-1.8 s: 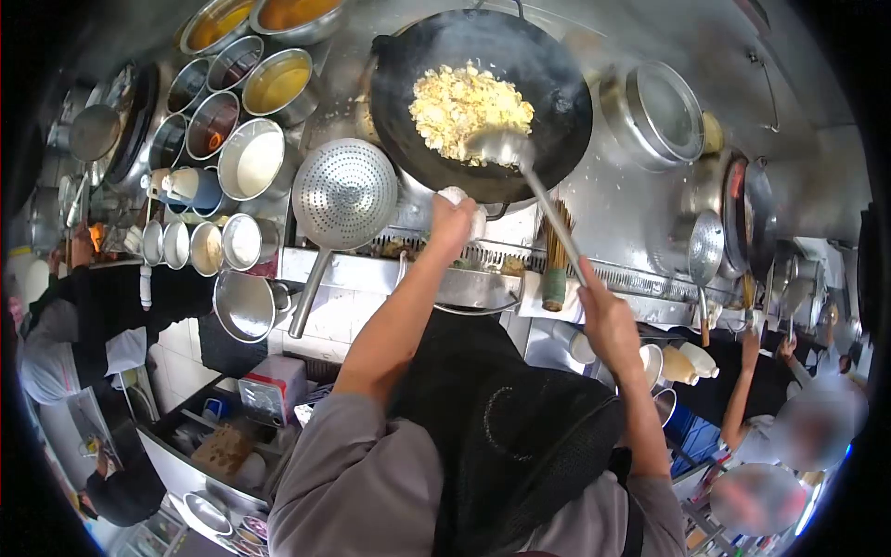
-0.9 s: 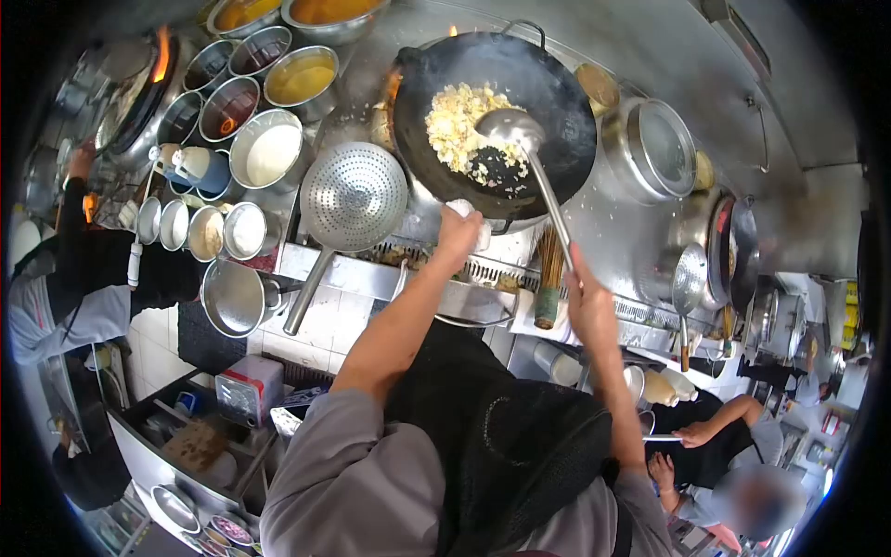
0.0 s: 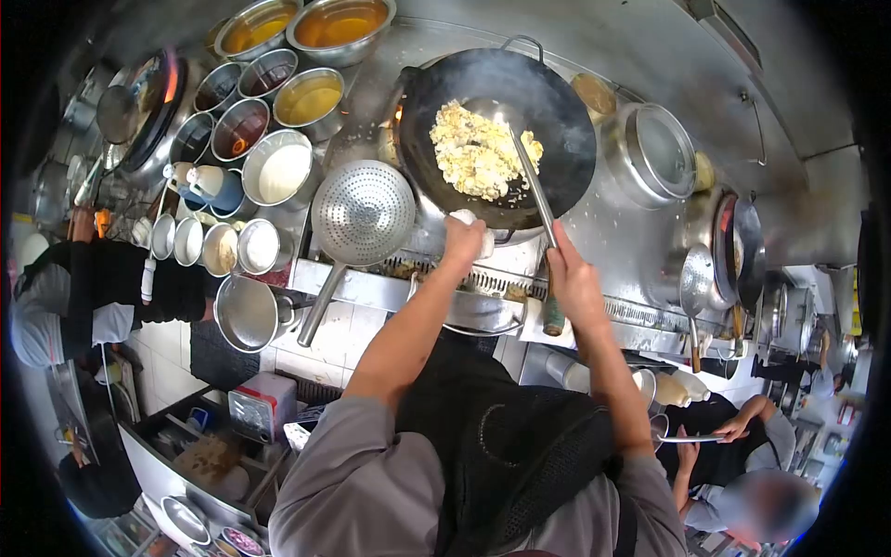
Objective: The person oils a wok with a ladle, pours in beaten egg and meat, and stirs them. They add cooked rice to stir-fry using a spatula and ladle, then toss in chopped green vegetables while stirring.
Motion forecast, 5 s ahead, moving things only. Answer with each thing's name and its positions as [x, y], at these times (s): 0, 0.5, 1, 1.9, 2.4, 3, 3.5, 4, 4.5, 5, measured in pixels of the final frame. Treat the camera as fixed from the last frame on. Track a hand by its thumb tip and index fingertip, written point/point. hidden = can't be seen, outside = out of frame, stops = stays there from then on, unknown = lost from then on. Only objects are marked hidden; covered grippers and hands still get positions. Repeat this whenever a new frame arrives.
black wok: [497, 139] [499, 140] [505, 216] [515, 198] [495, 225] [499, 146] [495, 138] stops
steel ladle with wooden handle: [533, 184] [526, 206] [577, 322] [566, 249] [589, 314] [616, 203] [549, 101] [536, 191] [619, 158] [570, 104]
white cloth: [475, 231] [472, 230] [480, 317] [493, 279] [469, 346] [479, 240] stops
left hand: [480, 222]/[467, 216] [481, 219]/[480, 217] [494, 280]/[496, 271] [499, 269]/[499, 267] [481, 313]/[483, 309] [485, 232]/[486, 223] [479, 225]/[477, 215] [480, 224]/[466, 216] [477, 232]/[472, 220] [478, 229]/[477, 221]
right hand: [552, 254]/[556, 228] [550, 259]/[553, 228] [637, 358]/[626, 333] [603, 292]/[597, 264] [641, 340]/[625, 313] [643, 197]/[613, 188] [547, 54]/[552, 84] [505, 172]/[532, 187] [637, 117]/[634, 138] [600, 68]/[602, 91]

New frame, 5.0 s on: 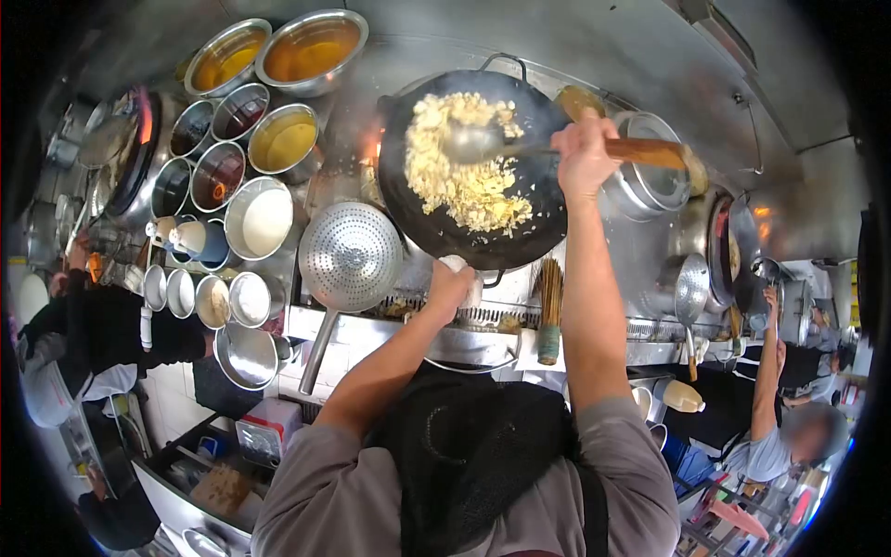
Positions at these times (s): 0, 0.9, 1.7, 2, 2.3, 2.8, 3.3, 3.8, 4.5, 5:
black wok: [476, 170] [481, 171] [482, 170] [479, 171] [484, 192] [488, 258] [487, 184] [482, 173] [482, 169] [489, 173]
steel ladle with wooden handle: [560, 148] [558, 262] [589, 170] [571, 191] [548, 224] [626, 310] [572, 265] [622, 208] [608, 150] [484, 200]
white cloth: [464, 277] [465, 277] [464, 275] [461, 274] [462, 292] [479, 371] [469, 290] [465, 285] [461, 277] [461, 278]
left hand: [468, 268]/[466, 259] [475, 266]/[470, 259] [472, 263]/[470, 260] [471, 262]/[469, 258] [472, 266]/[476, 264] [486, 344]/[486, 339] [473, 276]/[468, 268] [469, 276]/[463, 266] [466, 268]/[465, 261] [467, 267]/[460, 259]
right hand: [593, 104]/[595, 130] [527, 206]/[538, 224] [602, 114]/[606, 145] [571, 139]/[583, 171] [531, 181]/[541, 201] [634, 281]/[627, 292] [557, 223]/[567, 249] [643, 175]/[641, 201] [606, 105]/[614, 128] [466, 212]/[484, 211]

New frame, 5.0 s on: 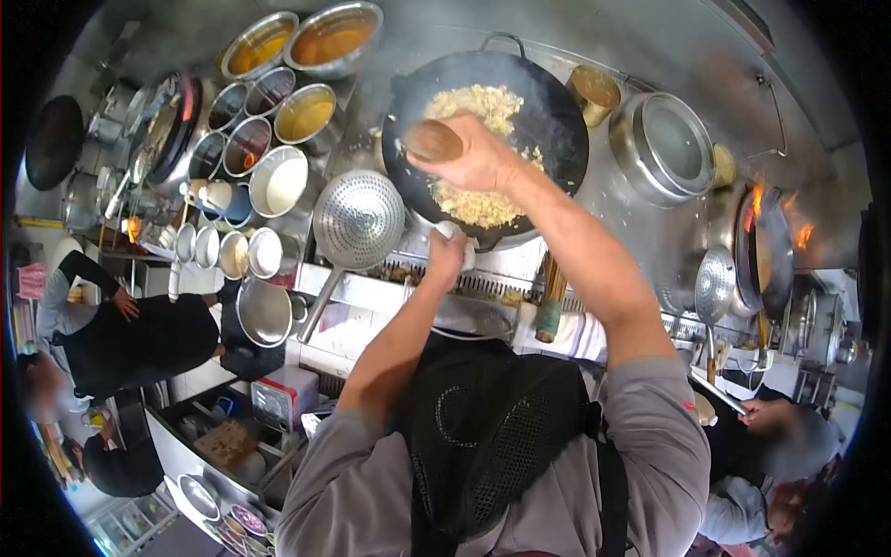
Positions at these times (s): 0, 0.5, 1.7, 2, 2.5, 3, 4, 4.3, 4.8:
black wok: [487, 142] [480, 139] [477, 159] [473, 226] [473, 176] [480, 143] [471, 139] [461, 194] [476, 204]
steel ladle with wooden handle: [437, 142] [547, 198] [507, 145] [597, 312] [602, 173] [553, 217] [543, 101] [572, 208] [573, 263]
white cloth: [458, 242] [464, 246] [452, 253] [443, 324] [455, 257] [459, 246] [455, 242] [436, 305] [458, 308]
left hand: [463, 232]/[458, 225] [469, 237]/[465, 229] [461, 233]/[462, 229] [453, 290]/[459, 293] [461, 241]/[462, 239] [463, 232]/[459, 223] [463, 230]/[462, 224] [446, 279]/[444, 269] [468, 285]/[471, 280]
right hand: [418, 152]/[439, 153] [537, 157]/[546, 181] [482, 116]/[501, 142] [597, 258]/[597, 285] [601, 127]/[600, 142] [546, 168]/[551, 190] [560, 58]/[562, 82] [589, 169]/[584, 195] [564, 236]/[566, 260]

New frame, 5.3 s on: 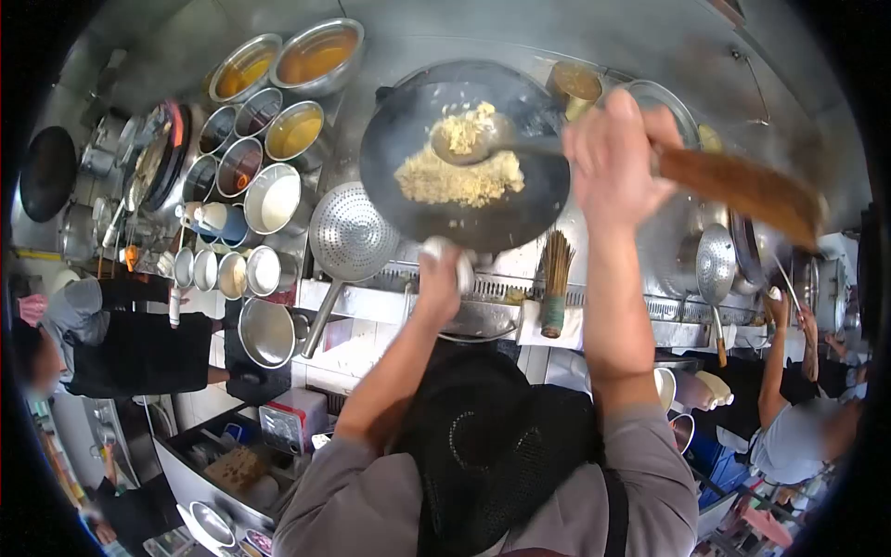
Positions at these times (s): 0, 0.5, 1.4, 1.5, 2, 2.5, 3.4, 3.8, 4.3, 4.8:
black wok: [466, 164] [470, 149] [461, 142] [465, 140] [466, 140] [468, 145] [466, 142] [464, 166] [459, 222] [468, 147]
steel ladle with wooden handle: [599, 153] [511, 154] [518, 98] [520, 83] [420, 167] [545, 158] [499, 97] [496, 146] [580, 240] [527, 205]
white cloth: [451, 265] [454, 249] [452, 246] [452, 245] [454, 246] [451, 248] [443, 241] [446, 255] [455, 345] [454, 247]
left hand: [455, 261]/[453, 254] [455, 240]/[448, 231] [459, 239]/[459, 228] [458, 237]/[457, 226] [460, 234]/[451, 231] [456, 238]/[446, 230] [449, 231]/[447, 226] [450, 249]/[451, 241] [461, 307]/[458, 298] [460, 232]/[458, 224]
right hand: [605, 101]/[609, 132] [504, 135]/[512, 153] [525, 53]/[537, 73] [520, 28]/[534, 50] [384, 142]/[407, 150] [524, 123]/[527, 139] [481, 55]/[495, 76] [479, 121]/[502, 150] [580, 200]/[576, 227] [506, 164]/[517, 186]

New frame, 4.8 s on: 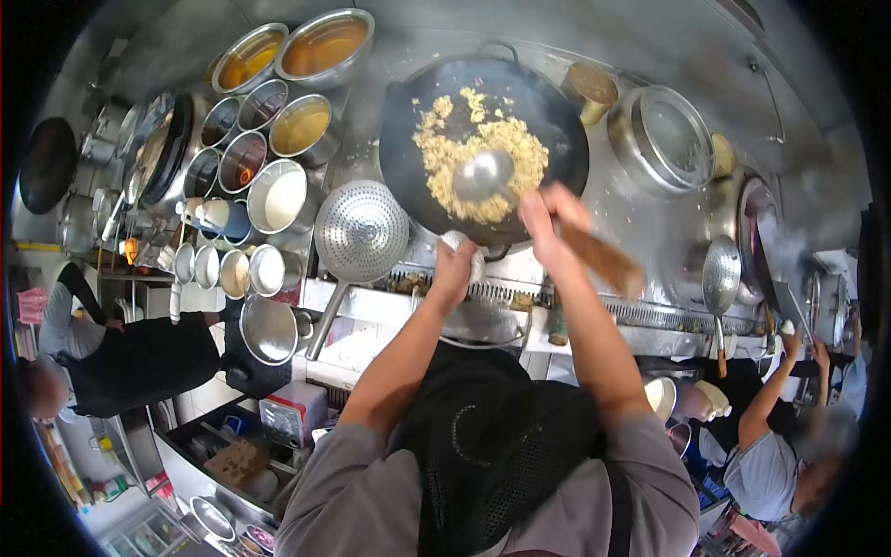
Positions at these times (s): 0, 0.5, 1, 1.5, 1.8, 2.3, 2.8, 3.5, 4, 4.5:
black wok: [483, 150] [483, 145] [481, 145] [484, 141] [482, 147] [481, 146] [485, 147] [492, 198] [477, 170] [476, 146]
steel ladle with wooden handle: [546, 219] [582, 154] [577, 93] [466, 144] [526, 220] [589, 131] [529, 135] [579, 234] [675, 194] [510, 213]
white cloth: [465, 253] [465, 252] [464, 250] [466, 251] [466, 250] [465, 252] [462, 249] [480, 307] [472, 283] [403, 287]
left hand: [471, 237]/[469, 230] [472, 241]/[471, 230] [470, 241]/[470, 236] [469, 241]/[468, 237] [477, 242]/[477, 231] [473, 246]/[474, 236] [471, 242]/[470, 237] [484, 298]/[485, 292] [475, 273]/[467, 263] [411, 279]/[398, 264]
right hand: [526, 175]/[536, 198] [592, 119]/[591, 144] [569, 50]/[580, 75] [426, 129]/[446, 138] [500, 189]/[523, 209] [596, 83]/[602, 108] [540, 107]/[545, 132] [571, 224]/[572, 256] [707, 151]/[695, 191] [521, 227]/[523, 214]

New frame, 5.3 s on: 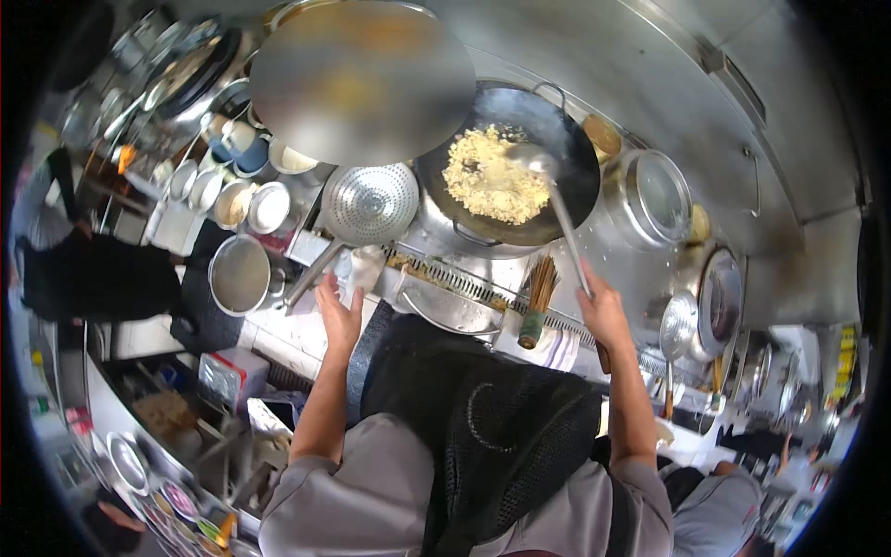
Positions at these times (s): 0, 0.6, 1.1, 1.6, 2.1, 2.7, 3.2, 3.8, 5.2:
steel ladle with wooden handle: [568, 237] [540, 241] [538, 237] [536, 233] [584, 248] [604, 222] [529, 197] [604, 264] [573, 233]
white cloth: [359, 272] [359, 272] [359, 272] [359, 272] [359, 272] [359, 272] [359, 272] [359, 272] [446, 228]
small steel bowl: hidden outside outside [247, 550] [469, 187] [496, 134] [255, 491] hidden hidden
left hand: [361, 288]/[331, 271] [332, 451]/[323, 446] outside [265, 552]/[258, 549] [409, 203]/[409, 193] [455, 145]/[453, 136] [272, 487]/[272, 489] [308, 400]/[306, 395] [459, 213]/[459, 210]
right hand: [580, 286]/[585, 254] [531, 270]/[534, 245] [505, 251]/[501, 221] [531, 266]/[533, 235] [588, 291]/[597, 266] [620, 286]/[626, 261] [545, 229]/[538, 206] [651, 298]/[641, 265] [582, 294]/[592, 270]

